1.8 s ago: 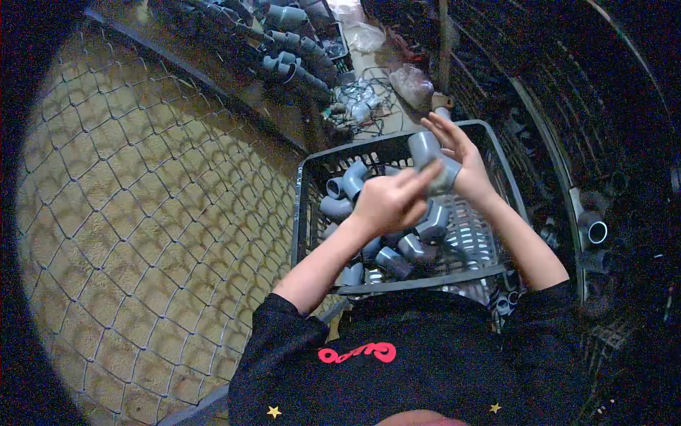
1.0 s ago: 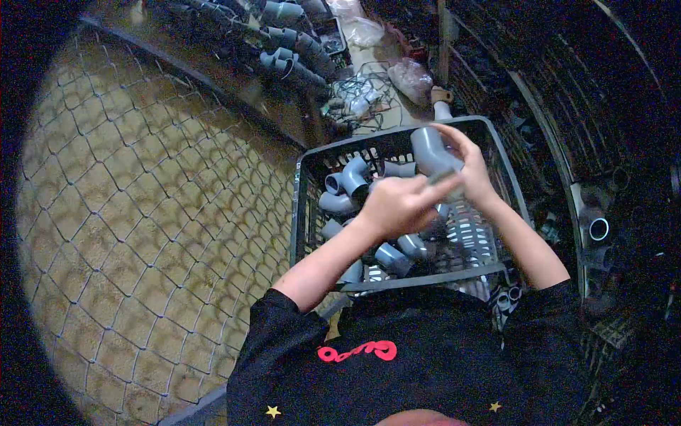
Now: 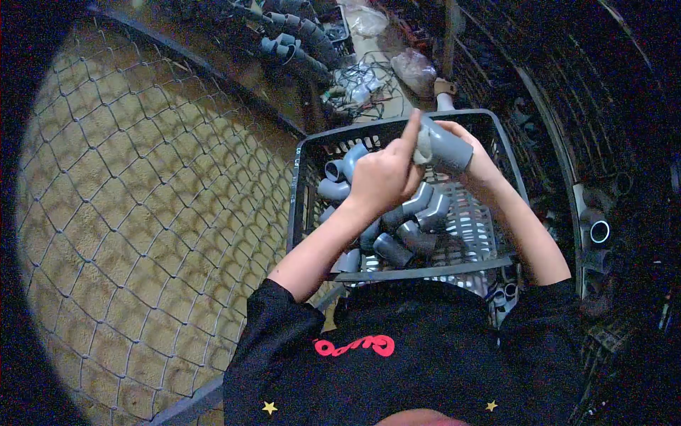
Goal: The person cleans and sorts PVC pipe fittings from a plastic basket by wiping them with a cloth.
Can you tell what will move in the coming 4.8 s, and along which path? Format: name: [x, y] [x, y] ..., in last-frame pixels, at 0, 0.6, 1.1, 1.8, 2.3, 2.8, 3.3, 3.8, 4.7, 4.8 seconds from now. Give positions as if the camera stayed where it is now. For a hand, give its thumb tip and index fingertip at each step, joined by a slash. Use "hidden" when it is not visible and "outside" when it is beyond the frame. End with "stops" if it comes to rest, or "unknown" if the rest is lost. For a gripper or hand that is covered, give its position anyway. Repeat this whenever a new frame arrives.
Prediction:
gray PVC elbow fitting: [445, 148] [442, 139] [439, 141] [440, 147] [442, 147] [443, 140] [421, 138] [443, 149] [448, 145] [450, 151]
small green cloth: [422, 147] [428, 144] [406, 126] [420, 142] [415, 144] [435, 161] [400, 136] [437, 162] [424, 145] [432, 150]
left hand: [411, 165]/[411, 110] [411, 165]/[434, 129] [403, 154]/[417, 113] [409, 156]/[423, 113] [409, 162]/[417, 115] [424, 172]/[425, 119] [396, 153]/[392, 100] [418, 173]/[442, 131] [418, 159]/[444, 128] [421, 162]/[434, 123]
right hand: [438, 136]/[429, 123] [440, 135]/[428, 121] [435, 138]/[427, 117] [450, 154]/[436, 125] [437, 145]/[429, 139] [440, 146]/[433, 146] [422, 184]/[423, 131] [456, 115]/[425, 134] [462, 116]/[437, 128] [452, 122]/[439, 126]

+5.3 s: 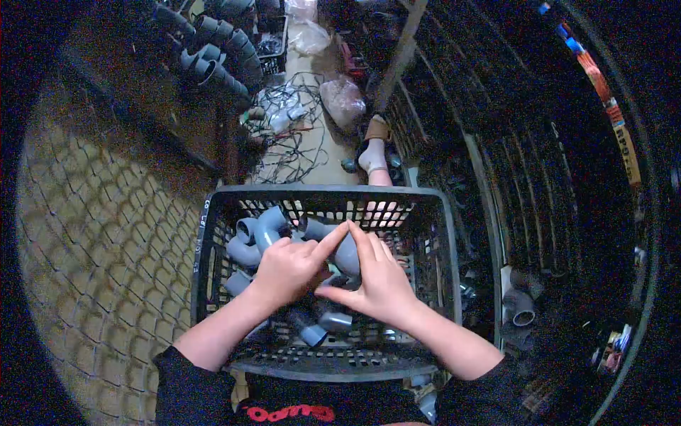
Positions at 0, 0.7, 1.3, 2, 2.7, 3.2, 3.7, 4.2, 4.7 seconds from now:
gray PVC elbow fitting: [347, 256] [346, 263] [341, 278] [345, 291] [342, 283] [331, 270] [333, 283] [338, 278] [323, 283]
small green cloth: [329, 279] [322, 281] [347, 318] [325, 287] [344, 312] [322, 300] [320, 312] [316, 304] [313, 296]
left hand: [323, 265]/[346, 223] [343, 299]/[347, 259] [344, 312]/[344, 289] [336, 298]/[323, 230] [353, 304]/[345, 254] [336, 315]/[317, 248] [328, 324]/[317, 265] [331, 319]/[326, 259] [316, 305]/[297, 280]
right hand: [327, 283]/[354, 224] [344, 283]/[349, 245] [341, 276]/[341, 257] [370, 270]/[341, 281] [363, 260]/[340, 260] [336, 238]/[324, 244] [331, 247]/[314, 259] [343, 242]/[325, 256] [329, 254]/[308, 273]

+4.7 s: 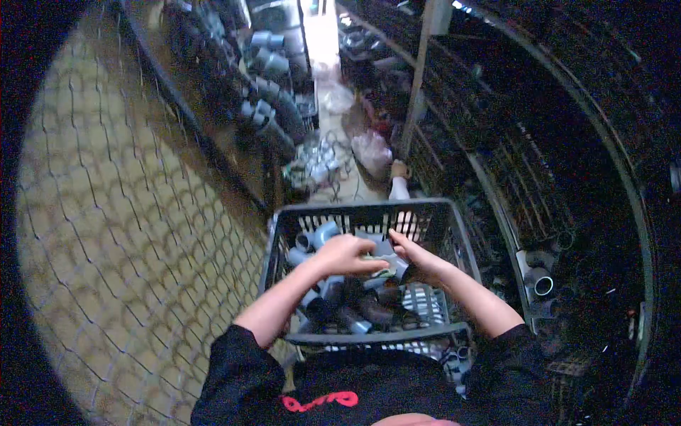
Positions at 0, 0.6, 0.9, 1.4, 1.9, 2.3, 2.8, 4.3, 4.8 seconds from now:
gray PVC elbow fitting: [387, 257] [391, 265] [389, 255] [378, 244] [377, 227] [382, 225] [384, 228] [378, 219] [378, 220]
small green cloth: [380, 267] [370, 271] [374, 269] [371, 251] [376, 246] [368, 235] [371, 240] [362, 231] [375, 236]
left hand: [384, 270]/[366, 259] [379, 258]/[375, 255] [381, 258]/[365, 254] [376, 243]/[370, 234] [380, 239]/[366, 223] [373, 228]/[367, 219] [379, 239]/[369, 224] [370, 220]/[368, 215] [376, 232]/[374, 232]
right hand: [392, 230]/[374, 255] [389, 239]/[378, 256] [385, 243]/[379, 245] [386, 232]/[370, 232] [382, 255]/[383, 217] [381, 252]/[389, 212] [394, 251]/[389, 207] [391, 245]/[395, 212] [382, 245]/[393, 213]

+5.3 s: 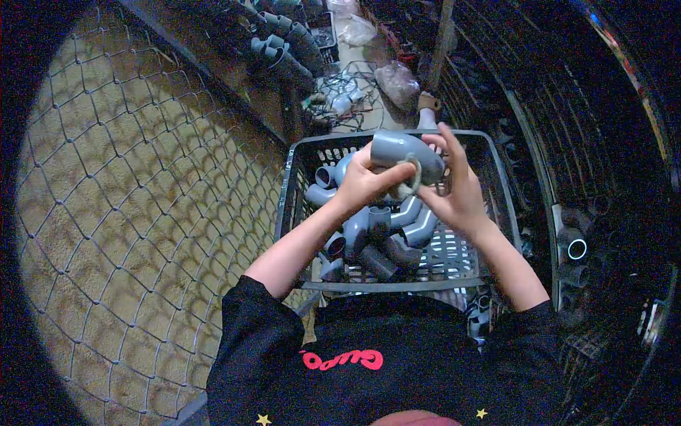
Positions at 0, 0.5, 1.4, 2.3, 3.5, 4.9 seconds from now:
gray PVC elbow fitting: [408, 154] [409, 151] [405, 160] [608, 259] hidden hidden
small green cloth: [406, 179] [404, 175] [418, 189] [409, 168] [418, 191] [405, 141]
gray PVC elbow fitting: [405, 214] [405, 214] [405, 214] [405, 214] [405, 214] [418, 208]
left hand: [410, 171]/[406, 154] [411, 167]/[396, 139] [416, 171]/[395, 133] [411, 149]/[405, 164] [428, 167]/[412, 187] [403, 159]/[396, 130]
right hand: [421, 184]/[437, 131] [420, 183]/[431, 143] [417, 192]/[423, 148] [612, 283]/[604, 261] [636, 262]/[644, 276] [410, 218]/[426, 208]

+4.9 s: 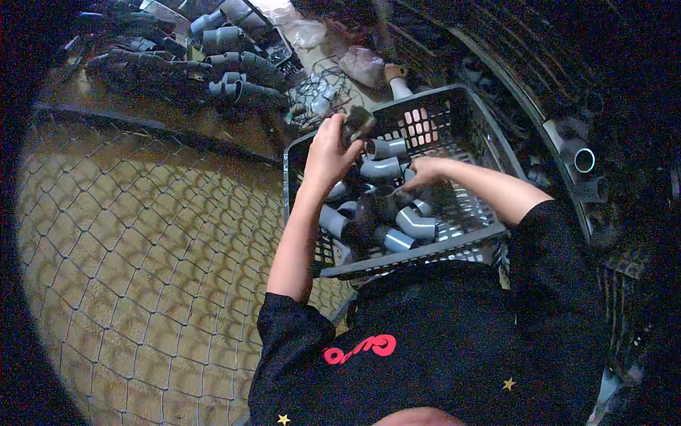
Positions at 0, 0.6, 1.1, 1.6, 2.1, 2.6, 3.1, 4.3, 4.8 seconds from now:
small green cloth: [356, 124] [396, 129] [435, 164] [410, 138] [417, 150] [419, 158] [402, 123] [407, 132] [391, 121]
gray PVC elbow fitting: [410, 178] [408, 118] [406, 136] [408, 145] [398, 138] [399, 149] [411, 140] [408, 144] [404, 146]
left hand: [361, 141]/[344, 117] [391, 144]/[386, 125] [421, 174]/[436, 162] [397, 153]/[410, 137] [401, 159]/[407, 149] [408, 170]/[424, 157] [394, 142]/[392, 127] [388, 138]/[395, 125] [369, 133]/[382, 115]
right hand: [403, 191]/[418, 176] [399, 83]/[391, 101] [392, 99]/[388, 128] [388, 108]/[379, 135] [388, 121]/[378, 139] [396, 119]/[381, 153] [414, 90]/[383, 123] [389, 103]/[383, 141] [389, 98]/[376, 127]

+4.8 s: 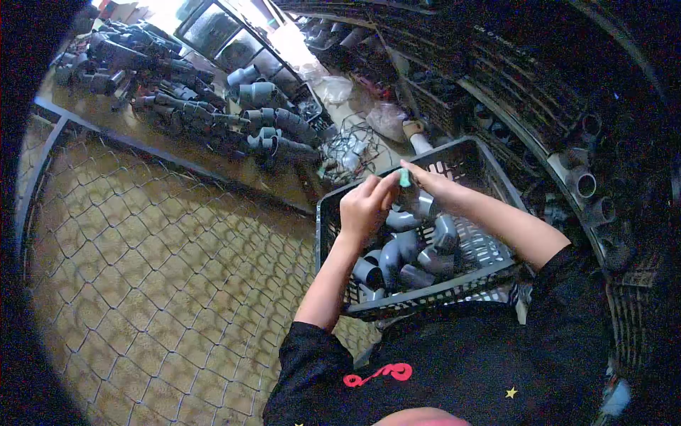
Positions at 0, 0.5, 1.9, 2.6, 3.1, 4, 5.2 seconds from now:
small green cloth: [404, 178] [418, 190] [390, 166] [413, 172] [407, 172] [425, 192] [399, 167]
gray PVC elbow fitting: [419, 198] [417, 175] [416, 181] [413, 174] [416, 174] [414, 171] [418, 178]
left hand: [388, 189]/[396, 173] [403, 204]/[416, 190] [383, 182]/[387, 163] [399, 186]/[408, 166] [394, 193]/[405, 169] [417, 213]/[438, 196] [388, 182]/[396, 160]
right hand: [403, 158]/[395, 183] [412, 145]/[404, 170] [410, 156]/[401, 179] [411, 146]/[398, 170] [413, 142]/[395, 166] [411, 144]/[399, 167] [403, 145]/[392, 169]

